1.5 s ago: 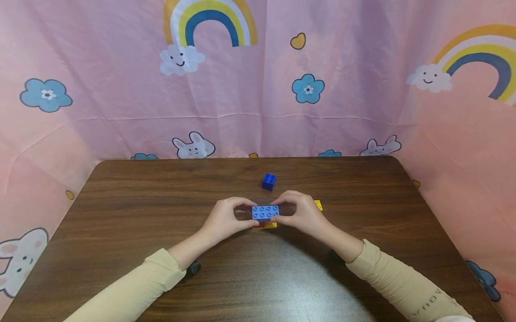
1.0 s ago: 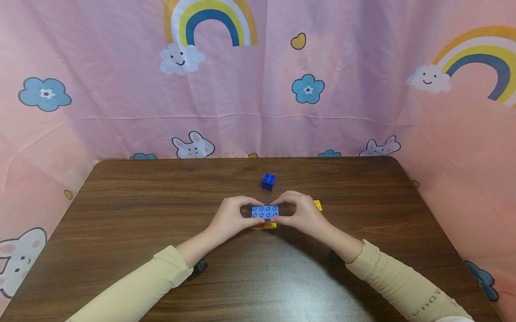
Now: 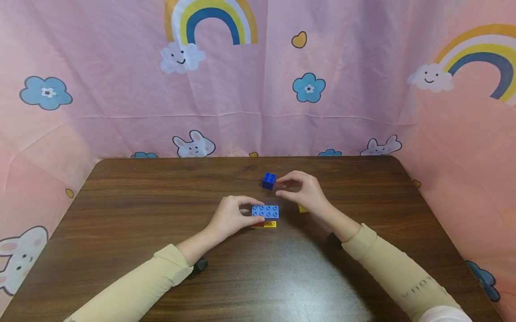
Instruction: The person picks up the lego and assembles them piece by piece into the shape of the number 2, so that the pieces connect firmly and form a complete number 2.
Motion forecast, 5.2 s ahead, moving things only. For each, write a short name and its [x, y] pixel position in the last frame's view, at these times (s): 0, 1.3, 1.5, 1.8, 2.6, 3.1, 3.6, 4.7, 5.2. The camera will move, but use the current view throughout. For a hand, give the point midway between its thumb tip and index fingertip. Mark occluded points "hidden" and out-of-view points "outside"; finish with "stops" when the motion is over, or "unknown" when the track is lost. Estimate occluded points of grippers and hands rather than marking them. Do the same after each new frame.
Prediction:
right hand: [269, 187] [265, 176] [265, 176] [263, 179] [263, 180] [264, 180] [265, 179] [268, 174] [269, 177]

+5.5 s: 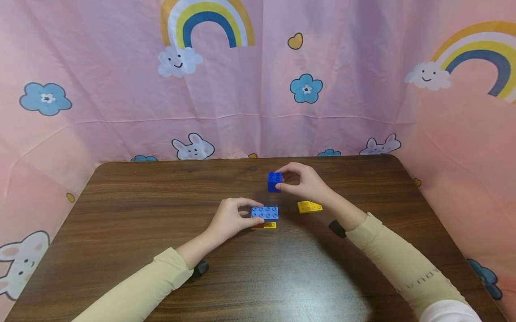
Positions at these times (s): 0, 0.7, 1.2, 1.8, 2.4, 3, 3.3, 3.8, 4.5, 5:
dark blue square lego brick: [275, 182] [277, 192] [277, 200] [275, 204] [275, 207] stops
right hand: [269, 180] [271, 190] [270, 199] [269, 203] [267, 208] [265, 209] [265, 209] [261, 207] stops

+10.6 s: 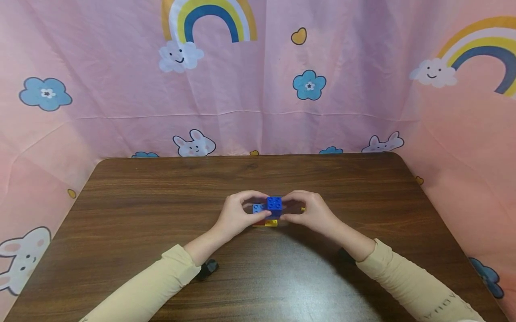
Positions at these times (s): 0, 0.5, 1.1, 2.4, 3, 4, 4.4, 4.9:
right hand: [271, 210] [285, 202] [297, 194] [308, 200] [307, 205] stops

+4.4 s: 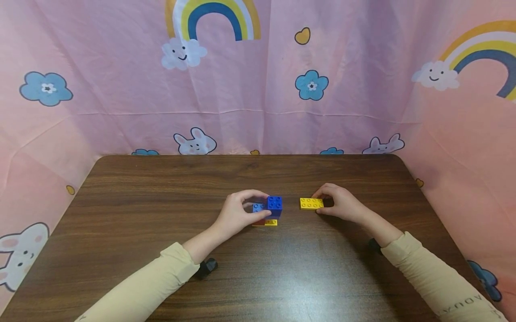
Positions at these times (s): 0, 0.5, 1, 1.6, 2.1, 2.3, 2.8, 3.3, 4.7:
flat yellow lego plate: [311, 203] [311, 203] [311, 203] [307, 199] [302, 199] [300, 199] [299, 192] [291, 190] [270, 200]
right hand: [307, 205] [307, 205] [307, 205] [303, 202] [297, 201] [295, 201] [294, 194] [287, 194] [268, 203]

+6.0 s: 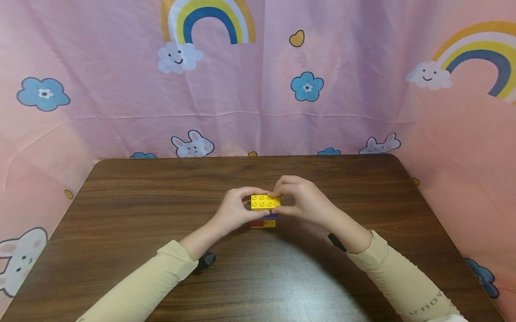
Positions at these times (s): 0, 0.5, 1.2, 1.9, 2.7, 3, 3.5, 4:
left hand: [261, 203] [260, 203] [261, 204] [260, 203] [259, 204] [260, 203] [257, 206] [249, 210]

